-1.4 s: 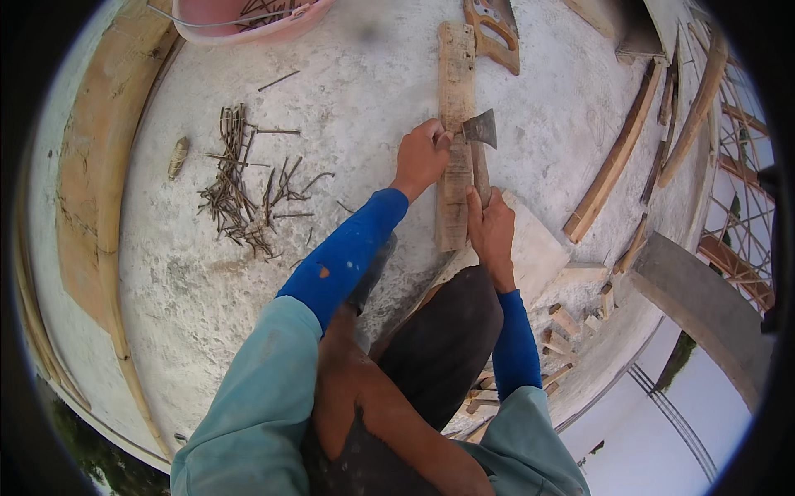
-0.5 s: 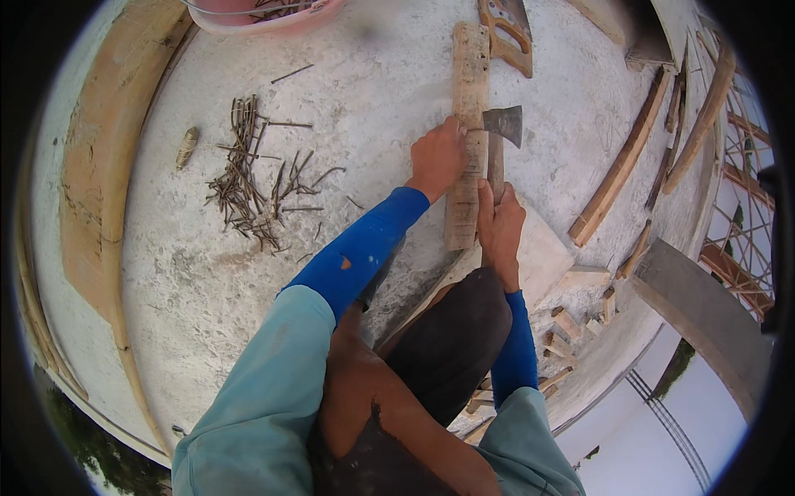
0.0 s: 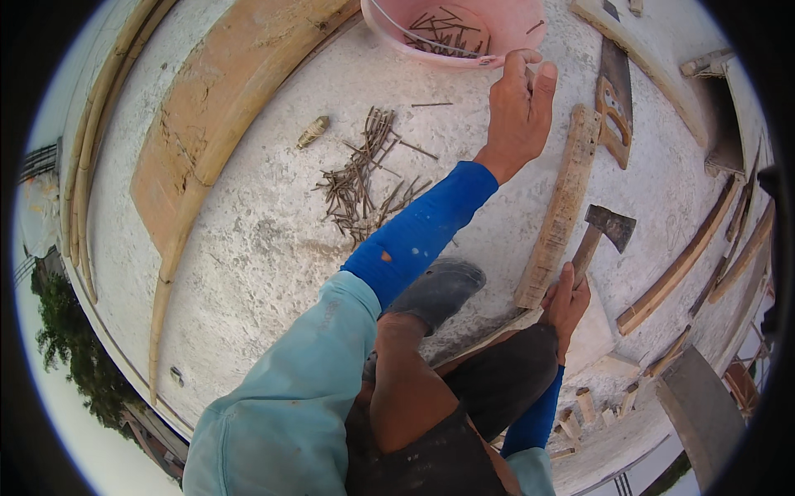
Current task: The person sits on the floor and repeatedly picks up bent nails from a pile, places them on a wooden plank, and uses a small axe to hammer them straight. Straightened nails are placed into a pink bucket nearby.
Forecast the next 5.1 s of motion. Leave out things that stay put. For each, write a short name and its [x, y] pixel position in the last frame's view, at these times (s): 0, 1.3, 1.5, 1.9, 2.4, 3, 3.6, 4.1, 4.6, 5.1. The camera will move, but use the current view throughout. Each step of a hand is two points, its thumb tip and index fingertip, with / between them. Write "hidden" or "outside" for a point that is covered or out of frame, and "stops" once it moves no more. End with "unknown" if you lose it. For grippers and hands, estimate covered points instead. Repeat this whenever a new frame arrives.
small axe with wooden handle: [590, 243] [578, 238] [577, 239] [584, 252] [579, 257] [572, 234] [570, 238] [575, 247] [563, 259] [557, 252]
rusty nail: hidden [362, 220] [380, 220] [535, 206] [555, 210] [556, 209] [557, 207] [556, 223] [547, 221] [546, 219]
left hand: [550, 79]/[544, 86] [349, 213]/[357, 215] [367, 213]/[377, 220] [528, 206]/[526, 205] [548, 209]/[540, 211] [554, 208]/[545, 215] [553, 208]/[544, 212] [550, 222]/[541, 224] [540, 222]/[528, 225] [543, 219]/[532, 221]
right hand: [571, 263]/[559, 275] [550, 259]/[548, 269] [549, 260]/[547, 269] [552, 268]/[547, 280] [552, 278]/[549, 285] [560, 256]/[568, 272] [559, 261]/[565, 275] [555, 263]/[551, 276] [537, 278]/[530, 287] [547, 274]/[553, 286]

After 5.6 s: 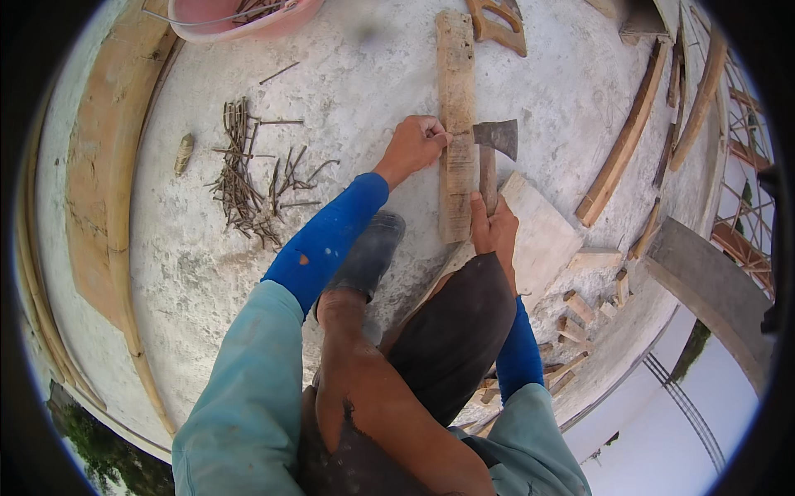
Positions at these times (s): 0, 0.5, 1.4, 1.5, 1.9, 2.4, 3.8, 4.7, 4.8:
left hand: [451, 136]/[443, 145] [448, 134]/[443, 144] [209, 197]/[207, 187] [206, 199]/[204, 186] [225, 196]/[223, 190] [222, 178]/[217, 181] [222, 165]/[218, 158] [223, 148]/[215, 148] [220, 144]/[214, 147]
right hand: [474, 191]/[480, 204] [470, 185]/[486, 195] [462, 196]/[466, 203] [462, 195]/[467, 202] [463, 193]/[467, 203] [464, 194]/[467, 204] [458, 200]/[464, 203] stops

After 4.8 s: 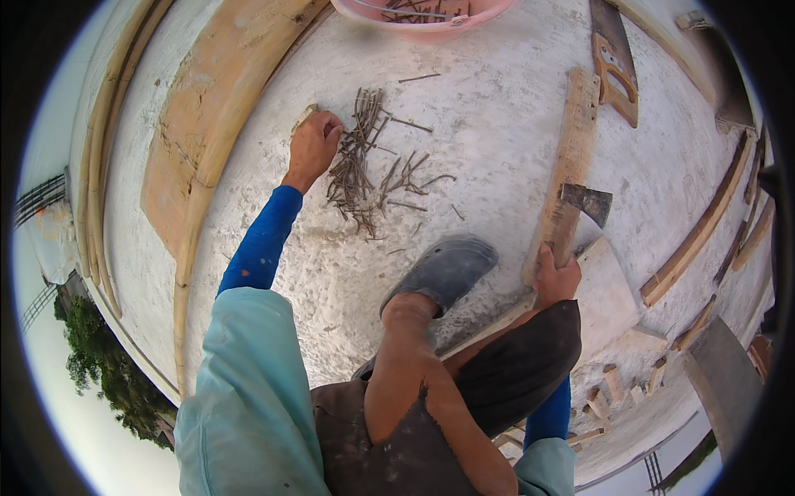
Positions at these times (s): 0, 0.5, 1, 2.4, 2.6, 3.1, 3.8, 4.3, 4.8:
small axe with wooden handle: [569, 218] [576, 225] [588, 238] [584, 214] [589, 204] [584, 193] [573, 196] [584, 206] [597, 222]
rusty nail: hidden [550, 186] [561, 179] [567, 175] [565, 175] [565, 171] [559, 170] [579, 187] [564, 177]
left hand: [342, 124]/[335, 125] [549, 171]/[550, 172] [550, 170]/[548, 169] [560, 175]/[553, 182] [561, 175]/[554, 183] [559, 168]/[552, 177] [551, 171]/[547, 179] [576, 186]/[570, 184] [555, 178]/[547, 185]
right hand: [544, 246]/[546, 251] [545, 250]/[545, 250] [557, 261]/[553, 266] [562, 242]/[565, 251] [570, 229]/[576, 241] [571, 225]/[580, 239] [555, 224]/[566, 232] [563, 231]/[570, 237] [570, 243]/[568, 252]

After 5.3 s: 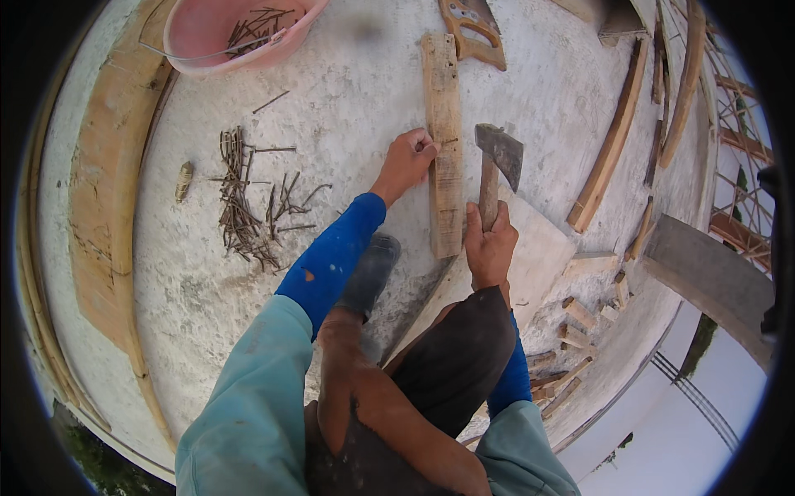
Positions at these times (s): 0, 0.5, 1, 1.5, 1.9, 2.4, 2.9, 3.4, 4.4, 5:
small axe with wooden handle: [491, 174] [466, 166] [483, 164] [475, 188] [475, 186] [491, 187] [502, 176] [492, 188] [476, 173] [474, 170]
rusty nail: [446, 141] [443, 143] [447, 141] [451, 161] [449, 163] [451, 161] [452, 158] [454, 149] hidden hidden
left hand: [438, 145]/[432, 154] [437, 144]/[434, 154] [438, 147]/[433, 157] [440, 163]/[430, 171] [441, 162]/[431, 177] [443, 162]/[439, 179] [443, 159]/[440, 178] [445, 161]/[438, 158] [247, 209]/[232, 209] [229, 213]/[223, 212]
right hand: [467, 206]/[479, 213] [460, 198]/[476, 205] [466, 199]/[477, 214] [463, 221]/[476, 230] [464, 218]/[477, 222] [470, 217]/[480, 225] [477, 209]/[484, 223] [470, 219]/[475, 228] [453, 208]/[461, 219] [453, 207]/[462, 217]

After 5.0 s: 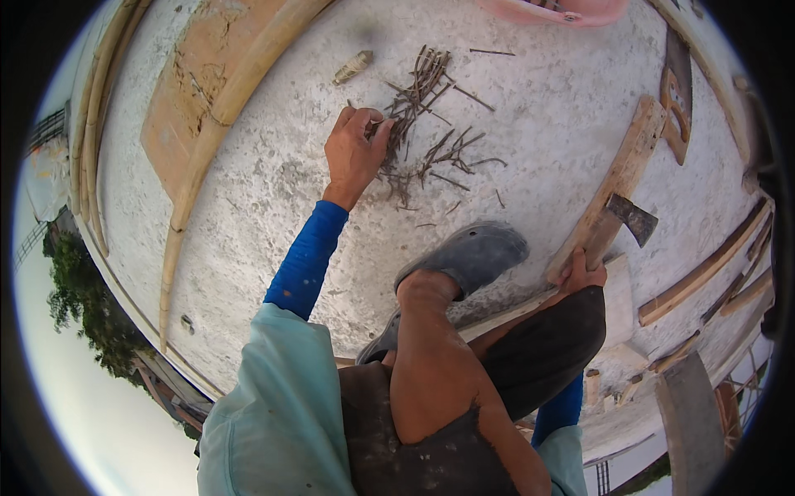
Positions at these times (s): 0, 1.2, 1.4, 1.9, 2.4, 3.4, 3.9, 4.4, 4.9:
small axe with wooden handle: [609, 224] [613, 247] [614, 231] [625, 219] [616, 217] [615, 220] [635, 221] [640, 211] [607, 206]
left hand: [381, 124]/[375, 120] [602, 192]/[592, 185] [603, 191]/[590, 183] [607, 189]/[594, 186] [606, 188]/[594, 188] [605, 187]/[596, 186] [608, 188]/[612, 179] [534, 124]/[528, 117] [426, 183]/[429, 173]
right hand: [576, 244]/[575, 255] [584, 261]/[580, 267] [590, 252]/[585, 261] [605, 241]/[608, 255] [600, 239]/[605, 255] [602, 240]/[604, 258] [615, 243]/[609, 260] [617, 236]/[606, 244] [579, 227]/[582, 239]

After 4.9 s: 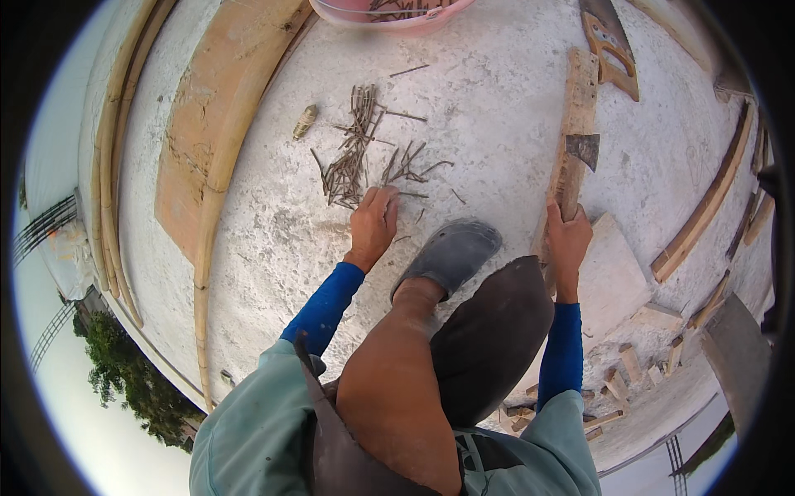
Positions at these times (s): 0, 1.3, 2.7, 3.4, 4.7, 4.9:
small axe with wooden handle: [574, 171] [574, 169] [579, 175] [598, 185] [590, 186] [589, 184]
rusty nail: hidden hidden [564, 140] [546, 154] [575, 147] [574, 153]
left hand: [394, 202]/[394, 193] [405, 176]/[405, 162] [560, 140]/[562, 136] [540, 146]/[542, 141] [567, 141]/[554, 142] [568, 145]/[554, 146]

